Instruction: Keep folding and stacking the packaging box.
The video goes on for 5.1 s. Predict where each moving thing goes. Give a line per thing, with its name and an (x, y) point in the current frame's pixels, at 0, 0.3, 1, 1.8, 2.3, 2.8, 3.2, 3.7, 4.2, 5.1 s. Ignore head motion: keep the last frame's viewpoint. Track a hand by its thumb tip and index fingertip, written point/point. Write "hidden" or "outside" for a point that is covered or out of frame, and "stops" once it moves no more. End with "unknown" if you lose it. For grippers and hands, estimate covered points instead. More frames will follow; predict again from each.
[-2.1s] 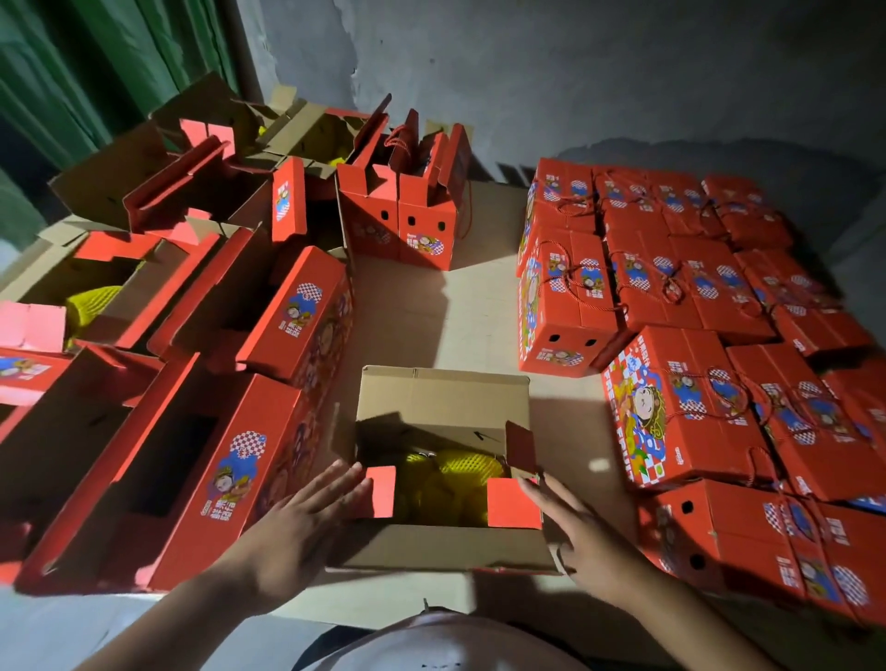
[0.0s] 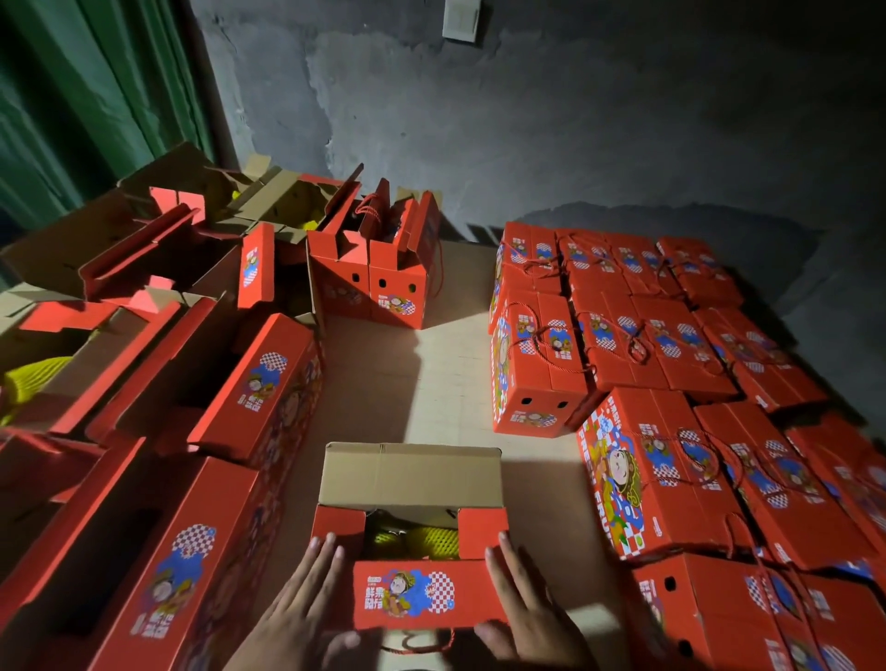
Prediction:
right hand: (471, 635)/(481, 546) (491, 576)/(484, 540) (484, 573)/(496, 515) (462, 552)/(460, 495) (461, 554)/(458, 494) (476, 531)/(492, 485) (485, 534)/(473, 532) (485, 538)/(473, 542) (485, 538)/(475, 557) (508, 512)/(482, 522)

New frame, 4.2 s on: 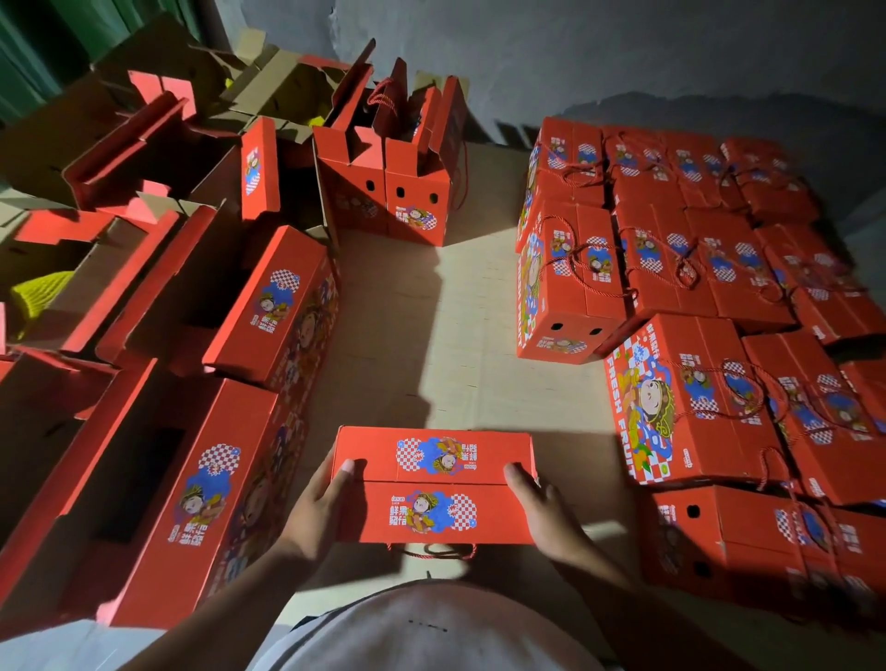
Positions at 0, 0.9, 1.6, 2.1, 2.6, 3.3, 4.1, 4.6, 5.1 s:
red cardboard gift box: (435, 486) (434, 487) (436, 490) (433, 488) (433, 486) (447, 487) (426, 483) (484, 430) (578, 423)
left hand: (354, 460)/(362, 441) (342, 436)/(358, 440) (357, 444)/(356, 433) (362, 446)/(366, 440) (362, 446)/(359, 436) (351, 443)/(346, 428) (362, 439)/(361, 422) (381, 388)/(380, 376) (548, 412)/(533, 385)
right hand: (509, 464)/(497, 481) (535, 442)/(505, 448) unknown

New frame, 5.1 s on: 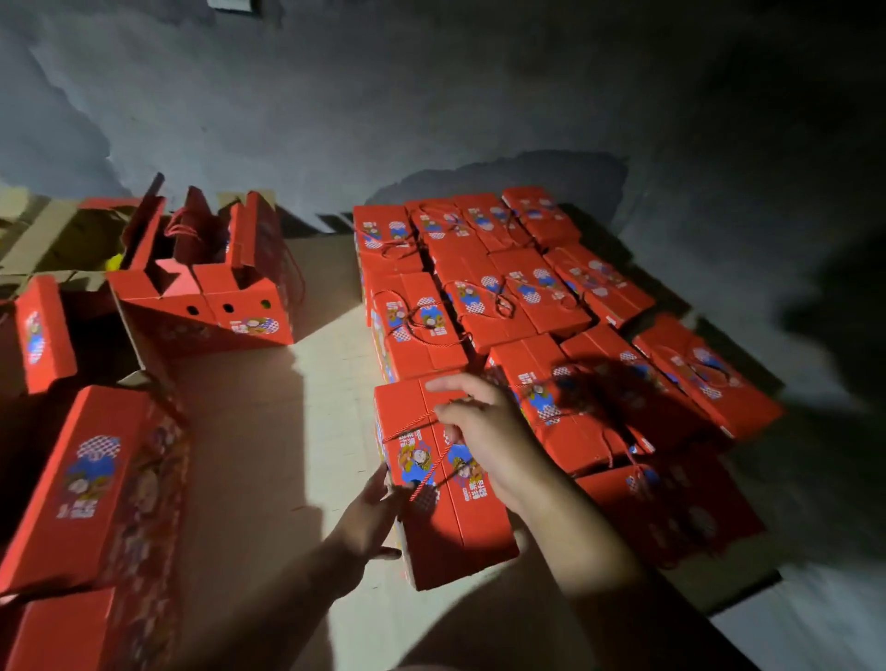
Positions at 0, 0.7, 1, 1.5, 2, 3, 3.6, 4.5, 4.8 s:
red cardboard gift box: (443, 480) (479, 448) stops
red cardboard gift box: (69, 636) (69, 636) (69, 636) (69, 636) outside outside outside (284, 659) (282, 654)
left hand: (412, 482)/(397, 458) (458, 443)/(436, 428) (460, 429)/(440, 422) (404, 448)/(396, 435) (123, 558)/(97, 526) (133, 650)/outside outside outside outside
right hand: (440, 414)/(424, 391) (480, 378)/(474, 358) (486, 371)/(479, 357) (482, 408)/(475, 400) (482, 471)/(478, 456) (488, 513)/(479, 505) (427, 617)/(415, 603) (410, 637)/(377, 613) outside/(355, 599)

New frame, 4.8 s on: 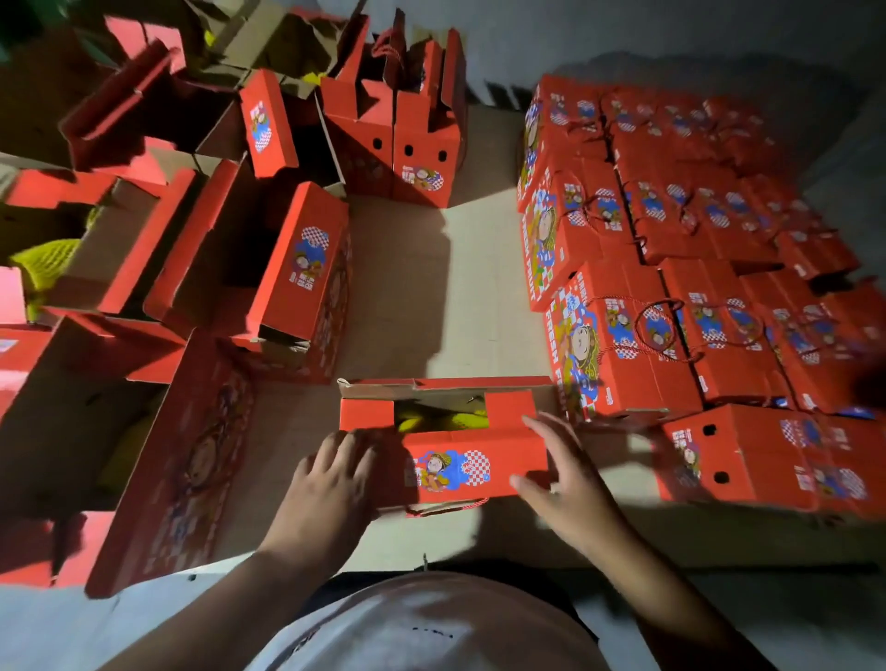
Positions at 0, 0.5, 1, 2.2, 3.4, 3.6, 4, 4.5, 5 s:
red cardboard gift box: (446, 443) (457, 454) (469, 460) (480, 474) (464, 461) (468, 462) (473, 464) (476, 469) (470, 470)
left hand: (366, 525)/(373, 452) (366, 539)/(375, 469) (380, 519)/(358, 437) (365, 494)/(307, 407) (409, 434)/(404, 373) (414, 442)/(405, 378) (421, 439)/(405, 378) (409, 477)/(369, 406) (407, 479)/(357, 414)
right hand: (517, 480)/(524, 421) (509, 505)/(508, 437) (512, 493)/(519, 427) (527, 483)/(521, 434) (485, 426)/(482, 378) (485, 436)/(480, 385) (485, 435)/(481, 386) (489, 472)/(499, 402) (493, 504)/(505, 412)

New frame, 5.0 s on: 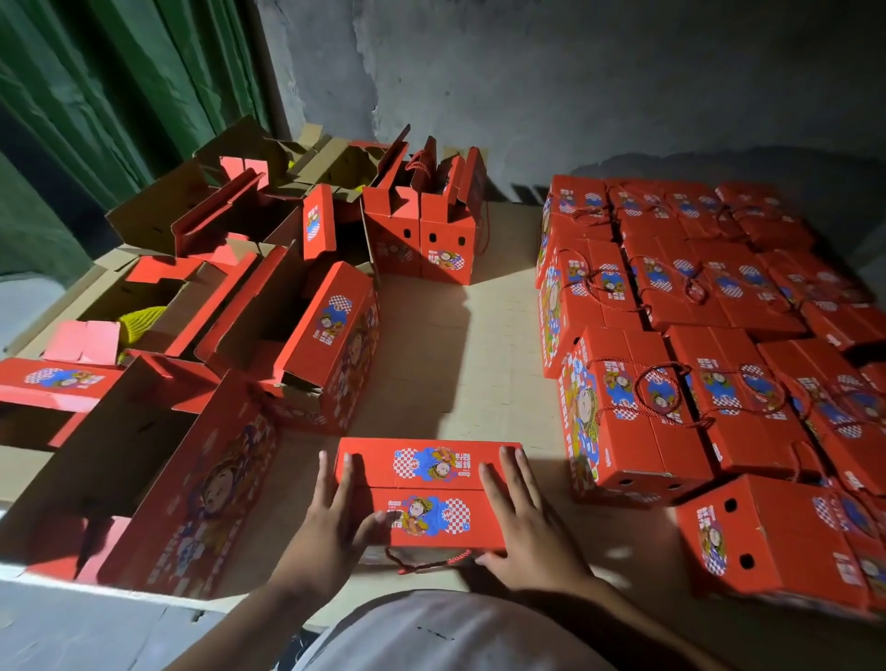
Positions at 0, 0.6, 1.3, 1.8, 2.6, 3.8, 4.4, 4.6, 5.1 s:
red cardboard gift box: (429, 498) (424, 496) (427, 494) (493, 462) (629, 548) (623, 532) stops
red cardboard gift box: (295, 338) (295, 338) (295, 338) (295, 338) (295, 338) (294, 337) (302, 335) (311, 348) (377, 421)
left hand: (384, 514)/(347, 449) (324, 549)/(302, 505) (357, 558)/(349, 531) (409, 499)/(374, 432) (545, 581)/(535, 499) (314, 377)/(293, 356) (321, 356)/(327, 356) (325, 376)/(324, 388) (321, 490)/(329, 489)
right hand: (476, 558)/(489, 460) (436, 460)/(450, 433) (422, 448)/(400, 423) (472, 402)/(457, 381) (627, 456)/(612, 439) (603, 514)/(596, 480) (660, 553)/(662, 528) (661, 535)/(660, 515) (573, 461)/(566, 448)

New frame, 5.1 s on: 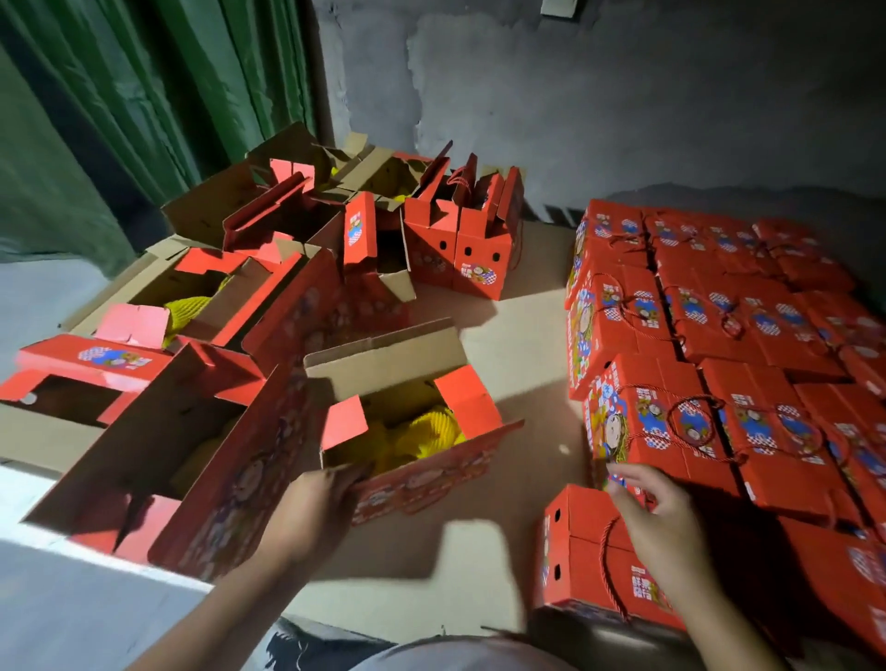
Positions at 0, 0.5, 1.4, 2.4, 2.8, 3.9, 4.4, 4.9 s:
red cardboard gift box: (408, 426) (404, 465) (407, 466) (405, 460) (404, 459) (404, 456) (406, 460) (408, 461)
left hand: (357, 489)/(365, 488) (330, 535)/(342, 527) (281, 515)/(281, 490) (309, 485)/(333, 480) (318, 515)/(315, 448) (366, 522)/(339, 456) (324, 484)/(326, 478) (337, 476)/(332, 445)
right hand: (610, 485)/(603, 471) (549, 542)/(496, 504) (508, 519)/(495, 504) (498, 498)/(513, 518) (491, 478)/(499, 446) (465, 508)/(472, 447) (476, 471)/(494, 426) (475, 473)/(478, 412)

